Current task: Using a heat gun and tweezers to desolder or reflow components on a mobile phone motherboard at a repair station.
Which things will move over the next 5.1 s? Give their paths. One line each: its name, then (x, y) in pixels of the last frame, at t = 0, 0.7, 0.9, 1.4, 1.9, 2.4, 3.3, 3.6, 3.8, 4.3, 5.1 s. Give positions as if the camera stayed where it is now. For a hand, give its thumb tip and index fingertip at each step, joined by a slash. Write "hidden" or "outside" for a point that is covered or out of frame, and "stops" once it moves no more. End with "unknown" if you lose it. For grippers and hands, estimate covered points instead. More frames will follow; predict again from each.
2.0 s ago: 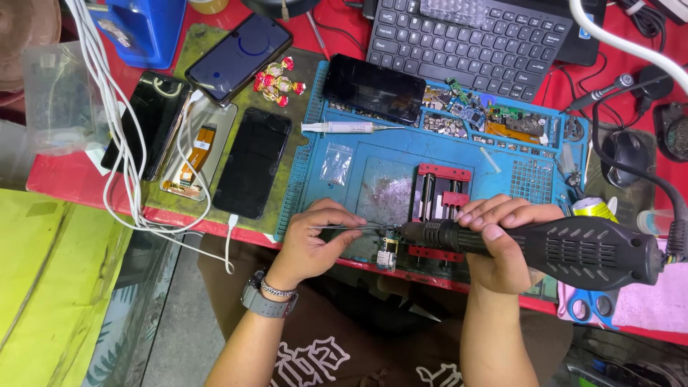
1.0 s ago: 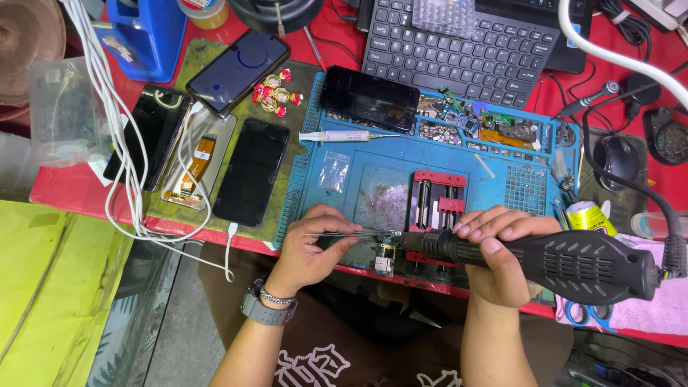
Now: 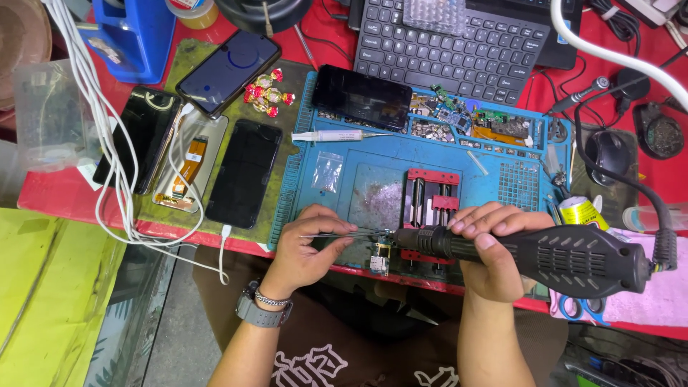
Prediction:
black heat gun: (526, 254) (526, 250) (527, 250) (525, 250) (525, 250) (526, 249) (510, 231) (499, 216) (490, 209) (481, 211) (502, 210)
right hand: (483, 238)/(508, 234) (482, 236)/(508, 232) (485, 236)/(503, 229) (483, 235)/(501, 227) (486, 236)/(503, 227) (487, 236)/(503, 227) (475, 215)/(492, 211) (456, 205)/(482, 204) (447, 197)/(472, 198) (438, 196)/(462, 199) (474, 195)/(482, 193)

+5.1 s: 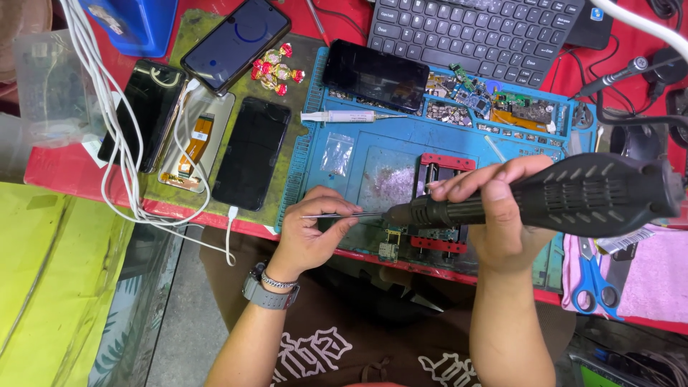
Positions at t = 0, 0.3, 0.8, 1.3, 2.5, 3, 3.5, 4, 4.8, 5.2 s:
black heat gun: (525, 200) (517, 199) (522, 198) (509, 202) (511, 200) (557, 228) (519, 244) (512, 222) (503, 235) (507, 238)
metal tweezers: (342, 215) (342, 215) (343, 216) (344, 217) (347, 219) (403, 258) (463, 243) (464, 241) (455, 248) (459, 251)
left hand: (356, 218)/(355, 213) (356, 218)/(355, 213) (356, 219)/(356, 212) (358, 221)/(358, 214) (361, 224)/(362, 216) (382, 246)/(395, 252) (454, 238)/(460, 214) (499, 260)/(465, 213) (493, 269)/(459, 220) (497, 272)/(459, 225)
right hand: (496, 182)/(504, 181) (451, 208)/(496, 185) (460, 192)/(510, 162) (453, 191)/(492, 177) (454, 191)/(492, 176) (522, 241)/(534, 197) (469, 302)/(488, 211) (611, 154)/(641, 115) (613, 153)/(646, 121) (611, 152)/(640, 120)

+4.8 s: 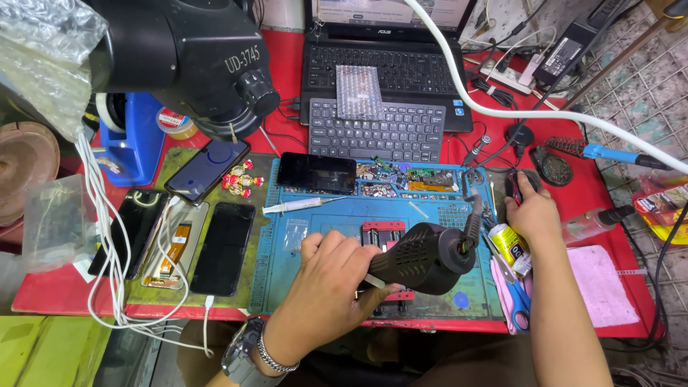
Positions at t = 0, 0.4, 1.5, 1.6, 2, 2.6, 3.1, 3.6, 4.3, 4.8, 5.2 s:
black heat gun: (403, 263) (407, 266) (407, 268) (413, 267) (464, 286) (461, 269) (443, 269) (437, 262) (436, 259) (436, 259) (429, 241)
metal tweezers: (374, 281) (377, 283) (374, 285) (381, 286) (386, 303) (276, 312) (301, 283) (302, 287) stops
left hand: (399, 288)/(375, 260) (403, 290)/(376, 264) (392, 287)/(367, 271) (398, 292)/(370, 274) (394, 307)/(386, 286) (274, 311)/(284, 299) (317, 286)/(312, 279) stops
right hand: (508, 198)/(522, 172) (507, 198)/(518, 173) (531, 197)/(542, 186) (492, 258)/(481, 244) (449, 305)/(437, 269) (422, 282)/(448, 250) (399, 281)/(428, 245) (401, 272)/(424, 240) (400, 270)/(424, 237) (400, 271)/(423, 238) (398, 253)/(419, 223)

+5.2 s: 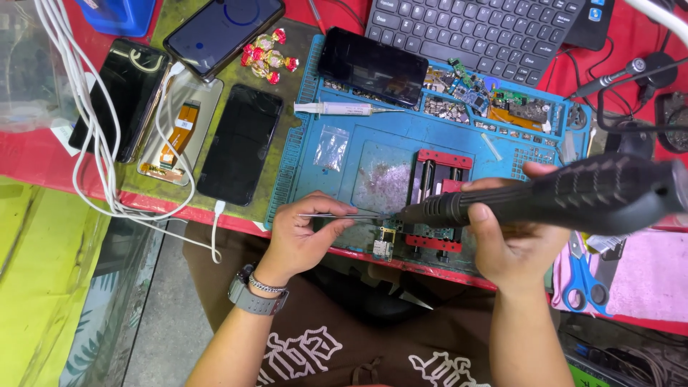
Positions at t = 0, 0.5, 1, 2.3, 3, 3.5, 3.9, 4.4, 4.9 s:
black heat gun: (534, 200) (505, 160) (508, 164) (523, 176) (522, 182) (521, 184) (524, 185) (529, 187) (529, 188)
right hand: (480, 206)/(525, 172) (444, 187)/(487, 133) (447, 188)/(487, 138) (461, 194)/(505, 148) (462, 198)/(506, 153) (461, 201)/(506, 155) (463, 201)/(510, 157) stops

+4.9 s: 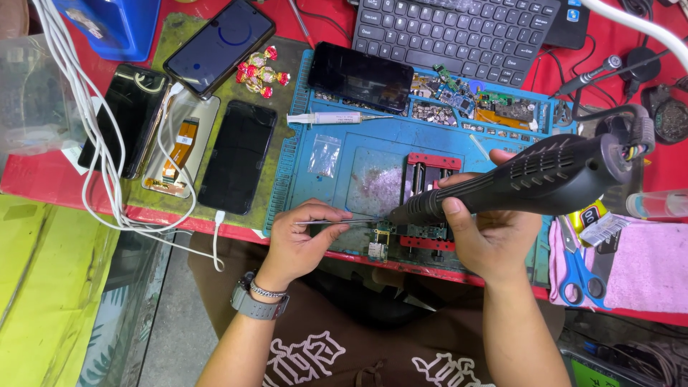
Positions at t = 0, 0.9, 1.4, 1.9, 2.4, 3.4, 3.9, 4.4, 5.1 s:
black heat gun: (510, 184) (511, 185) (512, 188) (511, 191) (511, 193) (513, 196) (516, 196) (517, 196) (509, 196)
right hand: (451, 202)/(492, 157) (453, 202)/(495, 158) (453, 204)/(495, 160) (453, 206)/(494, 163) (455, 206)/(495, 164) (455, 209)/(497, 165) (459, 207)/(501, 166) (461, 208)/(504, 167) (453, 205)/(496, 168)

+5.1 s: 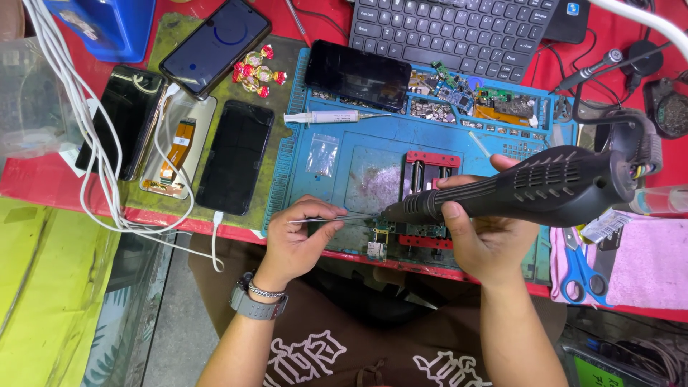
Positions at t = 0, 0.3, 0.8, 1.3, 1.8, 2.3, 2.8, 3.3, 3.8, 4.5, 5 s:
black heat gun: (507, 193) (511, 193) (510, 195) (511, 196) (509, 195) (514, 197) (514, 198) (512, 199) (515, 202) (517, 199) (520, 199)

